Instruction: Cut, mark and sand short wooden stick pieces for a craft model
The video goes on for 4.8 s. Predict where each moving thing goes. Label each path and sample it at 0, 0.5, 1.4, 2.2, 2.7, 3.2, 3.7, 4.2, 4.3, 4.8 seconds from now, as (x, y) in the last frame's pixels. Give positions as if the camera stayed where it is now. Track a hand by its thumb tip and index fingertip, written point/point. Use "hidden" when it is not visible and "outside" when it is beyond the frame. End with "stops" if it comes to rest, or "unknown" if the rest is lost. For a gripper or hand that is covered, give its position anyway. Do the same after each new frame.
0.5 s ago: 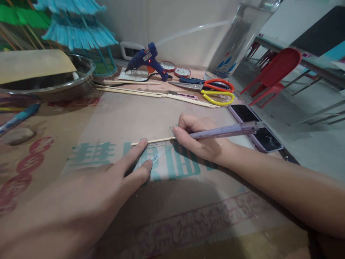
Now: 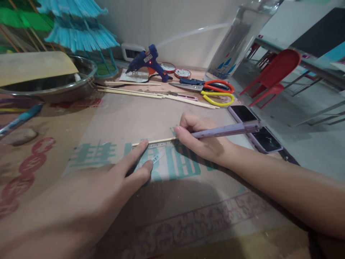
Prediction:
purple pen: (220, 131) (220, 127) (211, 109) (224, 140) (217, 137) (211, 151) (203, 146) (196, 152) (197, 153) (199, 154)
thin wooden stick: hidden (158, 141) (138, 80) hidden hidden hidden hidden hidden hidden hidden
thin wooden stick: hidden hidden hidden (152, 118) (152, 124) (154, 128) (158, 130) (156, 139) stops
right hand: (172, 129)/(186, 137) (174, 125)/(187, 134) (198, 99)/(195, 100) (186, 119)/(186, 124) (179, 124)/(181, 129) (175, 127)/(172, 131) (173, 129)/(173, 131) (169, 138)/(160, 137) (169, 138)/(160, 138) (169, 140)/(158, 141)

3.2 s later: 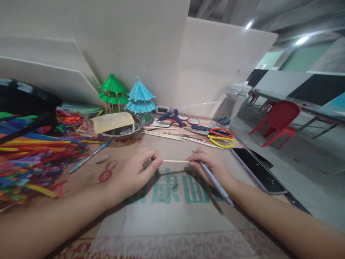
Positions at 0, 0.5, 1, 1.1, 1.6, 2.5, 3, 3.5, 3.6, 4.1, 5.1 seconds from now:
purple pen: (215, 181) (210, 179) (205, 183) stops
thin wooden stick: (177, 161) (177, 163) (175, 169) stops
left hand: (161, 159)/(157, 169) (166, 196)/(171, 191) (159, 198)/(174, 187) (153, 200)/(175, 187) (153, 201)/(173, 187) (156, 201)/(171, 189) (159, 198)/(171, 189) (158, 201)/(172, 190) (158, 202)/(172, 190) (157, 203)/(171, 191) (155, 205)/(172, 191)
right hand: (190, 162)/(187, 164) (187, 163)/(187, 165) (184, 169)/(178, 168) (184, 169)/(177, 169) (185, 171)/(176, 171) (183, 173)/(175, 172) stops

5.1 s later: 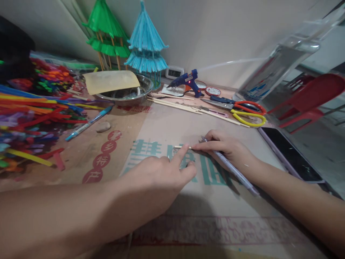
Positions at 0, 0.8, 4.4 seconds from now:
purple pen: (232, 168) (233, 169) (254, 147)
right hand: (201, 151)/(190, 149) (201, 153)/(190, 149) (212, 140)/(221, 148)

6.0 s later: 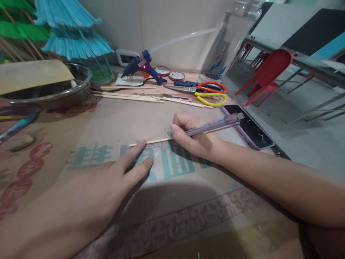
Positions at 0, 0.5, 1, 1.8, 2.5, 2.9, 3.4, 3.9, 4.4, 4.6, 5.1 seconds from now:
purple pen: (209, 127) (210, 125) hidden hidden (218, 116) (241, 109) hidden hidden hidden hidden hidden
thin wooden stick: (154, 142) (154, 142) (155, 141) (117, 82) hidden hidden hidden hidden hidden hidden hidden
thin wooden stick: hidden hidden hidden hidden hidden (180, 99) (152, 129) (148, 130) (150, 137) stops
clear plastic triangle ruler: (155, 153) (155, 153) (155, 152) (147, 152) (147, 152) (147, 152) (148, 153) (148, 150) stops
left hand: (113, 183)/(147, 163) (112, 184)/(148, 163) (114, 179)/(148, 163) (93, 98)/(103, 101) (129, 150)/(135, 150) (130, 150)/(135, 150) (132, 160)/(135, 158) (123, 174)/(140, 162) (118, 180)/(144, 159) (121, 181)/(147, 157) (123, 180)/(146, 159)
right hand: (169, 127)/(180, 135) (169, 126)/(180, 133) (171, 121)/(181, 130) (181, 112)/(183, 126) (190, 106)/(189, 106) (198, 97)/(193, 100) (177, 123)/(176, 124) (171, 129)/(164, 132) (167, 132)/(161, 135) (166, 133)/(161, 136) (166, 132)/(164, 134)

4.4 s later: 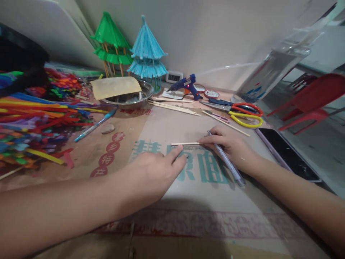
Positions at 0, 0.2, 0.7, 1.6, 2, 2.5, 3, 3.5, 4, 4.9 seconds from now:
purple pen: (227, 160) (221, 160) (213, 160) hidden (280, 177) (249, 145) (198, 142) stops
thin wooden stick: (187, 144) (187, 144) (188, 143) (184, 126) (193, 120) (193, 126) (187, 131) (187, 115) (175, 74) (180, 90)
scissors with red and yellow handles: (232, 112) (232, 112) (232, 112) (232, 112) (232, 112) (232, 112) (235, 111) (259, 104) (240, 129) (222, 149)
left hand: (161, 172)/(180, 161) (163, 174)/(183, 160) (164, 174)/(182, 162) (192, 135)/(200, 148) (191, 135)/(183, 157) (191, 136)/(198, 133) (186, 139)/(183, 135) (192, 122)/(180, 125) unknown
right hand: (204, 143)/(196, 144) (204, 144)/(196, 145) (205, 142)/(199, 144) (209, 144)/(205, 140) (211, 134)/(207, 134) (214, 140)/(225, 142) (245, 117)/(237, 106) (257, 111)/(258, 93) unknown

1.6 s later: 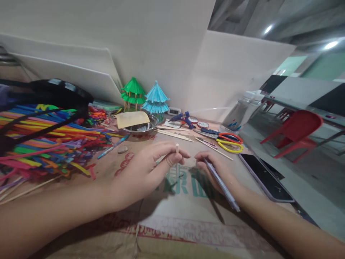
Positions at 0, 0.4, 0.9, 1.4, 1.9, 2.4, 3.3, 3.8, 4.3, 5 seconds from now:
purple pen: (221, 184) (223, 176) (215, 161) (186, 159) stops
thin wooden stick: (177, 149) (181, 146) (182, 149) (180, 152) (178, 143) (173, 129) (175, 134) (173, 134) (174, 135) (173, 131)
scissors with red and yellow handles: (220, 140) (220, 140) (220, 140) (220, 139) (234, 135) (203, 151) (198, 163) (199, 164) (197, 164) (203, 161)
left hand: (181, 154)/(186, 161) (180, 153)/(176, 166) (180, 154)/(185, 153) (179, 156)/(178, 155) (180, 147)/(175, 148) (172, 134)/(169, 137) (167, 140)/(171, 139) (164, 141)/(169, 141) (164, 142)/(167, 146) (168, 136)/(171, 139)
right hand: (198, 163)/(196, 161) (200, 156)/(198, 156) (204, 162)/(213, 164) (229, 144)/(222, 135) (233, 140)/(233, 127) (201, 163)/(189, 149) (192, 182)/(182, 158) (188, 184)/(181, 162) (185, 179)/(181, 160) (191, 177)/(186, 157)

